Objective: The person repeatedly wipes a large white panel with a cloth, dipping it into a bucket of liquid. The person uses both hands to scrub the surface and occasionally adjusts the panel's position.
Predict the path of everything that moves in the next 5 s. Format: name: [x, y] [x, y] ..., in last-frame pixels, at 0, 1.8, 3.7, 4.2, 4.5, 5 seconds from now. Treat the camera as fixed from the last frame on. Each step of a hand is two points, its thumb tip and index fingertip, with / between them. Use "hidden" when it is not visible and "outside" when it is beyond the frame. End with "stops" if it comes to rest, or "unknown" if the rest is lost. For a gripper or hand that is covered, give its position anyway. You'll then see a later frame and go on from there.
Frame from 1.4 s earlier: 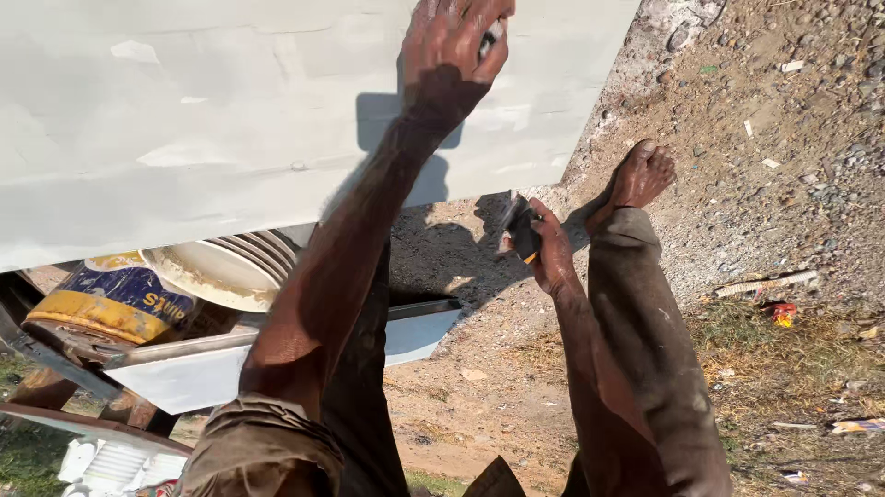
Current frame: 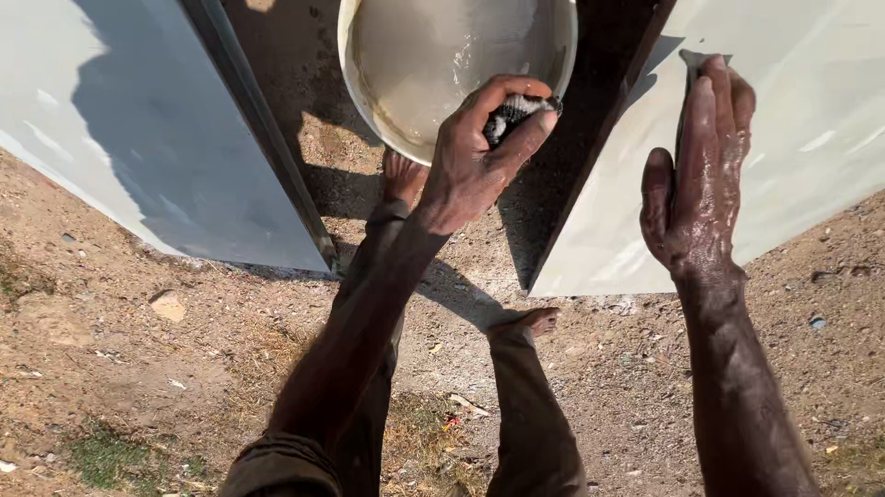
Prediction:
black and white cloth: [517, 116] [538, 299] [534, 319] [527, 318] [523, 321] [519, 310]
dark folded sandpaper with orange backing: [696, 83] hidden [557, 265] [551, 263] [604, 197] [684, 32]
left hand: [535, 131]/[529, 110] [553, 301]/[539, 282] [541, 321]/[526, 299] [530, 323]/[517, 298] [530, 323]/[518, 306] [527, 314]/[513, 299]
right hand: [666, 142]/[703, 80] [751, 42]/outside [559, 297]/[540, 259] [556, 296]/[538, 262] [586, 243]/[570, 205] [581, 87]/[638, 19]

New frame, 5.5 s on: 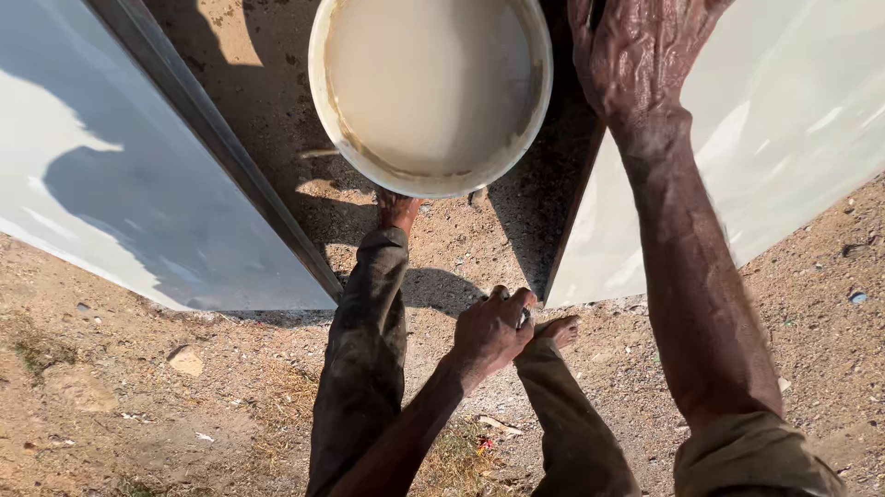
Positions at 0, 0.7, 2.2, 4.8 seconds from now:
black and white cloth: [523, 318] [451, 258] [664, 91] [669, 94]
dark folded sandpaper with orange backing: [600, 11] [557, 179] [538, 279] [503, 282]
left hand: [529, 321]/[526, 299] [472, 263]/[472, 241] [637, 76]/[663, 109] [636, 92]/[659, 115]
right hand: [573, 44]/outside [491, 175]/[541, 164] [553, 279]/[552, 283] [525, 293]/[515, 272]

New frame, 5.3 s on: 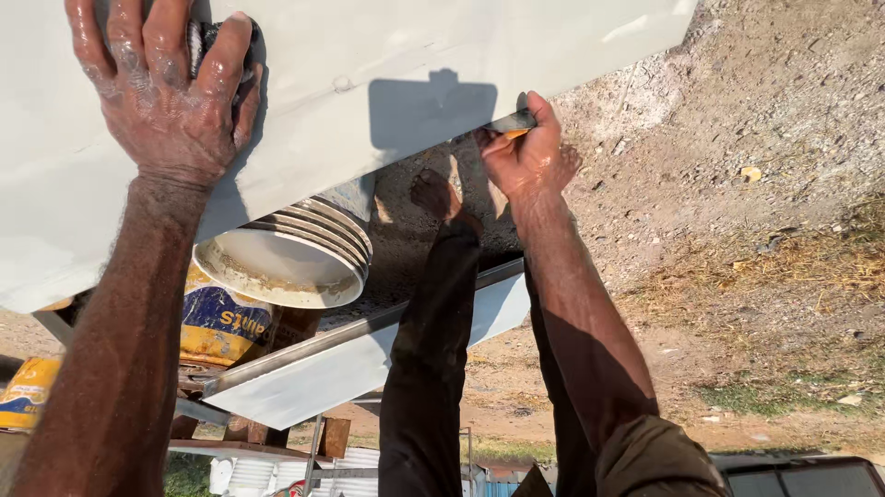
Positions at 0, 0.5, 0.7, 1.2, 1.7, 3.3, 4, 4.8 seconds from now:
black and white cloth: [219, 50] [212, 91] outside [313, 340] [352, 330] [364, 249] [339, 281] [339, 272]
dark folded sandpaper with orange backing: [512, 124] [416, 165] [542, 102] [527, 98] [308, 149] hidden [661, 36] [545, 77]
left hand: [205, 77]/[207, 46] [205, 90]/[189, 61] [88, 399]/[10, 435] [320, 324]/[302, 318] [354, 322]/[342, 315] [373, 247]/[346, 238] [344, 269]/[333, 265] [344, 265]/[336, 261]
right hand: [549, 80]/[530, 81] [441, 131]/[421, 122] [573, 73]/[538, 66] [541, 75]/[510, 69] [300, 126]/[277, 122] [272, 185]/[259, 152] [567, 83]/[593, 65] [530, 97]/[558, 69]

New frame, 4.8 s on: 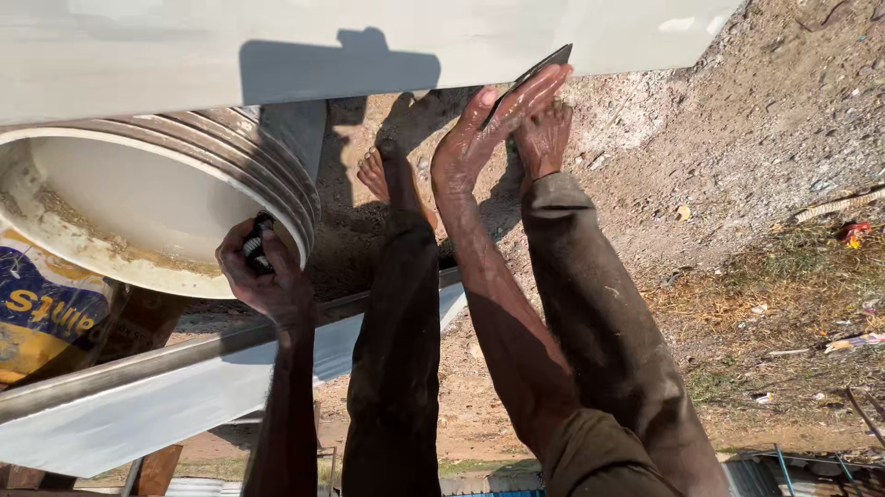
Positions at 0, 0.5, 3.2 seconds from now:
black and white cloth: [257, 246] [257, 214] outside
dark folded sandpaper with orange backing: [539, 69] [260, 221] hidden
left hand: [267, 236]/[255, 229] [247, 194]/[246, 188] unknown
right hand: [520, 86]/[552, 64] [275, 223]/[237, 192] outside

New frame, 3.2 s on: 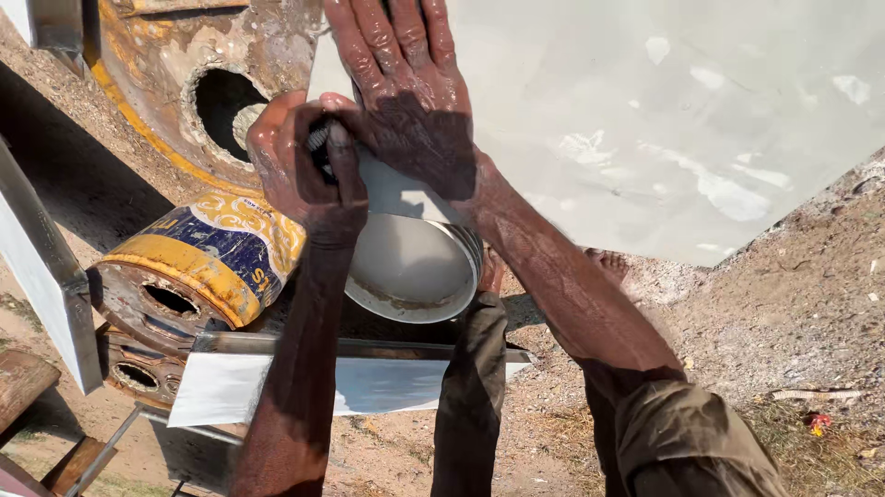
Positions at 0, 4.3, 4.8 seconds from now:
black and white cloth: [321, 149] outside outside
left hand: [340, 125]/[313, 101] outside outside

